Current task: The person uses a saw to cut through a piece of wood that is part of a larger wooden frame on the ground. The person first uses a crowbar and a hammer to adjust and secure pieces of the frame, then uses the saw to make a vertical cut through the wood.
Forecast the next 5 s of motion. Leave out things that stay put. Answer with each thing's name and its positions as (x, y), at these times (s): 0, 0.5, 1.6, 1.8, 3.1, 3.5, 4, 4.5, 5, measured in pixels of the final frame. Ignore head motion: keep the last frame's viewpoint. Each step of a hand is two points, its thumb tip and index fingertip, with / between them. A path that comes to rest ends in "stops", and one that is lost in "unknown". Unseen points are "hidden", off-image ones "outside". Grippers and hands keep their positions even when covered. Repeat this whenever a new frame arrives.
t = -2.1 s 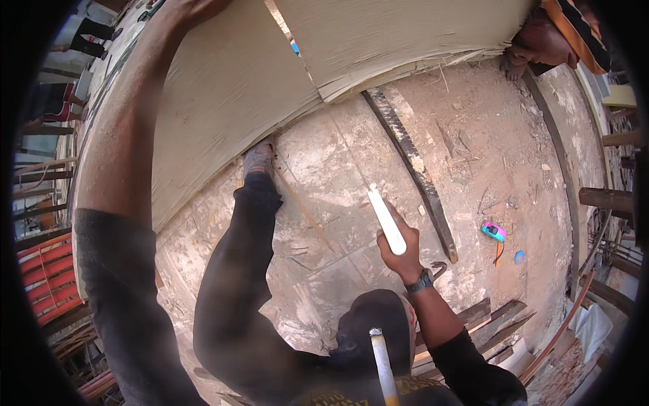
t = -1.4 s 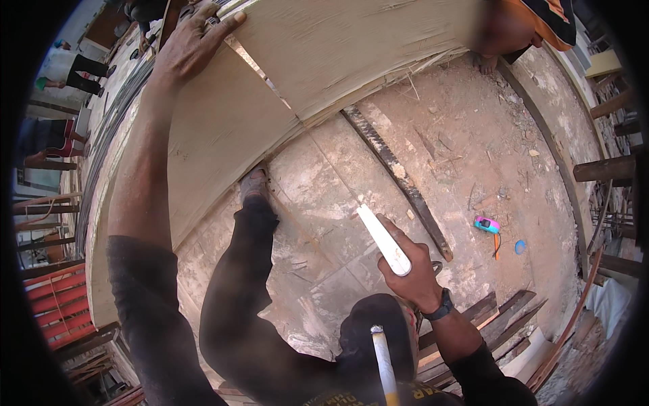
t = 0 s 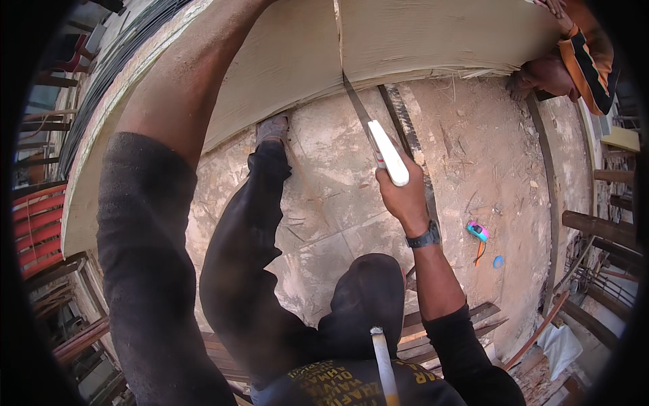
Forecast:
hand saw with white handle: (368, 122) (379, 178) (370, 186) (364, 139) (382, 183) (374, 177) (376, 192) (354, 207) (344, 199)
right hand: (385, 178)/(388, 144) (388, 211)/(392, 175) (383, 228)/(389, 190) (378, 197)/(384, 164) (396, 227)/(399, 193) (386, 216)/(391, 181) (397, 269)/(404, 248) (369, 290)/(367, 281) (386, 80)/(360, 71)

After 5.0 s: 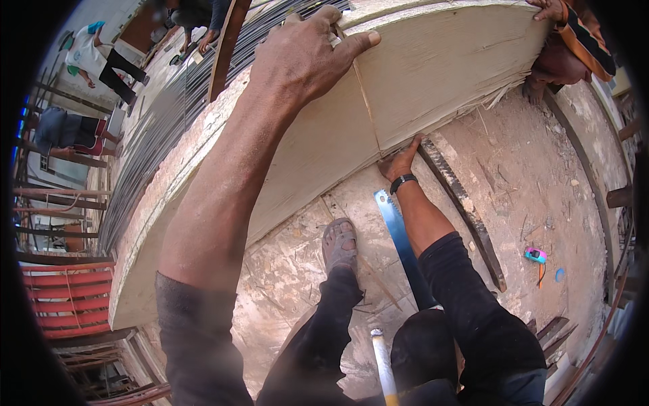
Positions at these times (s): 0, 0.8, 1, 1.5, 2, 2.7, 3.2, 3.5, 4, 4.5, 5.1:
hand saw with white handle: (408, 256) (408, 256) (419, 267) (447, 285) (462, 278) (446, 264) (423, 225) (440, 255) (421, 194) (428, 213) (427, 215)
left hand: (373, 41)/(325, 23) (395, 85)/(337, 51) (401, 72)/(342, 40) (383, 64)/(330, 31) (384, 56)/(330, 33) (386, 57)/(328, 28) (378, 51)/(327, 29) (372, 47)/(315, 20) (397, 38)/(342, 12) (388, 41)/(340, 25) (392, 32)/(363, 11)
right hand: (421, 133)/(394, 128) (409, 257)/(415, 252) (436, 339)/(436, 328) (474, 349)/(481, 343) (487, 355)/(490, 347) (462, 322)/(464, 318) (441, 275)/(443, 270) (460, 307)/(459, 306) (435, 238)/(439, 240) (442, 263)/(445, 262) (442, 263)/(444, 263)

